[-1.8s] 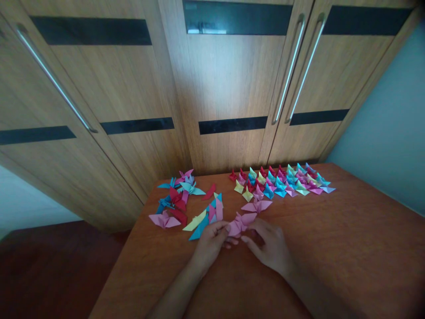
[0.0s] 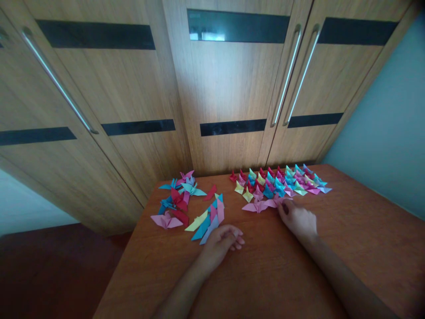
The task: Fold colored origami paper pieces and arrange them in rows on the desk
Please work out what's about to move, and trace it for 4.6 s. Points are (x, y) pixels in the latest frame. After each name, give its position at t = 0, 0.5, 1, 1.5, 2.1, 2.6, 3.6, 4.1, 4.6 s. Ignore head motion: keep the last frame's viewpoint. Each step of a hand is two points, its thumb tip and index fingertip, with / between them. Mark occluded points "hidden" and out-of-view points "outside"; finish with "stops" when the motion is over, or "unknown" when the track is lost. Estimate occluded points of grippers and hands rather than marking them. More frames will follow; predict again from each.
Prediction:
pink origami crane: (166, 221) (166, 221) (166, 221) (166, 221) (170, 221) (204, 217) (237, 229) (236, 233) (245, 240)
left hand: (238, 231)/(243, 237) (239, 231)/(243, 237) (239, 231)/(243, 237) (232, 225)/(235, 227) (168, 220)/(163, 221) (199, 220)/(200, 219) (230, 231)/(235, 233) (233, 234)/(237, 238) (239, 237)/(240, 244)
right hand: (281, 205)/(284, 206) (280, 206)/(284, 208) (280, 207)/(283, 207) (268, 209)/(267, 212) (240, 226)/(246, 235) (243, 225)/(240, 232) (242, 227)/(240, 229) (239, 234)/(236, 235) (254, 234)/(252, 240)

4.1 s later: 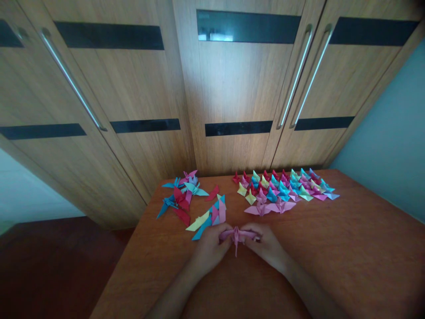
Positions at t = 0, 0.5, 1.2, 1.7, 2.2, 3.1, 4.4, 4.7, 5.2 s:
pink origami crane: (237, 236) (246, 243) (246, 246) (244, 240) (246, 239) (246, 234) (246, 219) (288, 201) (307, 210)
left hand: (233, 236)/(237, 241) (240, 240)/(240, 247) (235, 241)/(236, 245) (229, 235)/(226, 244) (225, 233)/(224, 243) (235, 232)/(235, 240) (239, 231)/(238, 234) (241, 234)/(240, 238) (241, 235)/(241, 239)
right hand: (240, 237)/(237, 238) (255, 238)/(253, 243) (261, 250)/(259, 262) (264, 239)/(262, 248) (269, 233)/(270, 247) (257, 227)/(259, 235) (253, 224)/(255, 229) (293, 208)/(298, 215) (313, 211)/(315, 214)

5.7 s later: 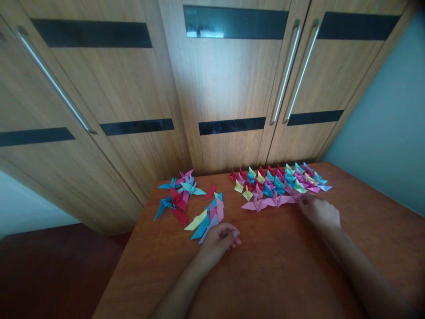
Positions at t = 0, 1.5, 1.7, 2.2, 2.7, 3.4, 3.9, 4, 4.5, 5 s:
red origami crane: (177, 198) (177, 198) (177, 198) (179, 200) (182, 203) (231, 230) (231, 219) (229, 220) (230, 226) (231, 229)
left hand: (239, 232)/(239, 236) (230, 225)/(232, 228) (207, 207)/(208, 207) (176, 201)/(175, 194) (177, 202)/(180, 200) (223, 228)/(230, 227) (227, 227)/(227, 229) (227, 227)/(227, 231) (225, 233)/(227, 236) (228, 231)/(230, 236)
right hand: (299, 200)/(303, 203) (243, 211)/(242, 216) (234, 223)/(234, 228) (235, 224)/(234, 229) (235, 225)/(234, 229) (234, 219)/(236, 227) (236, 216)/(236, 219) (236, 218)/(235, 221) (234, 230)/(235, 230) (237, 225)/(237, 235)

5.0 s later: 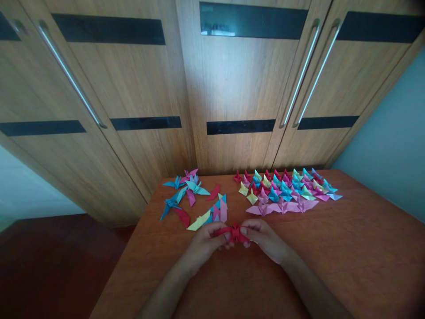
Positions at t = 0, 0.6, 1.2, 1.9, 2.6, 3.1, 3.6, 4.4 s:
red origami crane: (235, 233) (238, 231) (235, 229) (232, 223) (252, 211) (331, 210) (321, 205) (328, 206)
left hand: (232, 234)/(233, 239) (222, 233)/(223, 236) (227, 229)/(225, 240) (217, 219)/(216, 233) (224, 220)/(229, 236) (229, 225)/(235, 239) stops
right hand: (242, 229)/(241, 239) (257, 223)/(258, 234) (245, 229)/(243, 234) (256, 211)/(260, 232) (257, 217)/(260, 222) (338, 216)/(340, 215) (324, 209)/(329, 212) (305, 210)/(310, 209)

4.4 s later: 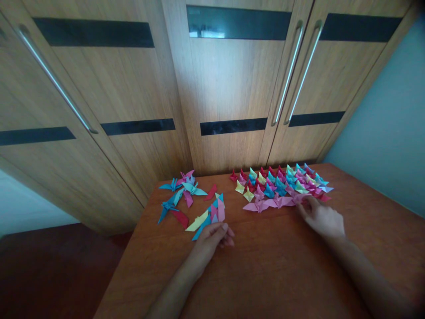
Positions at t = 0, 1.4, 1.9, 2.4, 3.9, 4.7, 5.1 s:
blue origami crane: (168, 206) (168, 206) (168, 206) (170, 207) (239, 238) (242, 237) (240, 231)
left hand: (229, 223)/(233, 237) (217, 216)/(223, 225) (170, 194)/(167, 189) (168, 212)/(168, 203) (237, 237)/(235, 240) (225, 241)/(227, 242) (225, 233)/(224, 242)
right hand: (299, 204)/(304, 203) (258, 215)/(261, 222) (238, 223)/(241, 230) (238, 224)/(240, 230) (242, 238)/(241, 240) (260, 226)/(263, 238) (258, 214)/(263, 231)

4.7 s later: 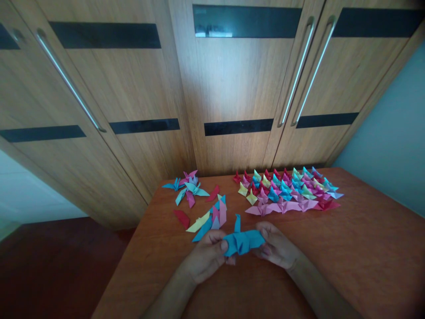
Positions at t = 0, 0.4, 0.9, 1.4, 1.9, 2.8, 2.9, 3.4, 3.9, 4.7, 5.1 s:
blue origami crane: (242, 242) (240, 236) (236, 222) (240, 221) (342, 196) (348, 206) (349, 206) (348, 201) (344, 201) (349, 204) (349, 204)
left hand: (226, 244)/(227, 245) (225, 237)/(224, 245) (232, 227)/(230, 239) (238, 236)/(235, 244) (242, 241)/(241, 249) (242, 239)/(241, 247) (242, 239)/(241, 247) (242, 239)/(241, 247) (242, 238)/(241, 246) (239, 236)/(239, 244) (194, 198)/(195, 197)
right hand: (262, 231)/(265, 243) (261, 219)/(265, 236) (246, 225)/(245, 226) (251, 222)/(249, 226) (350, 207)/(353, 207) (353, 212)/(358, 213) (355, 213)/(359, 213) (355, 208)/(361, 208) (351, 208)/(357, 207) (311, 201)/(312, 211) (235, 220)/(241, 232)

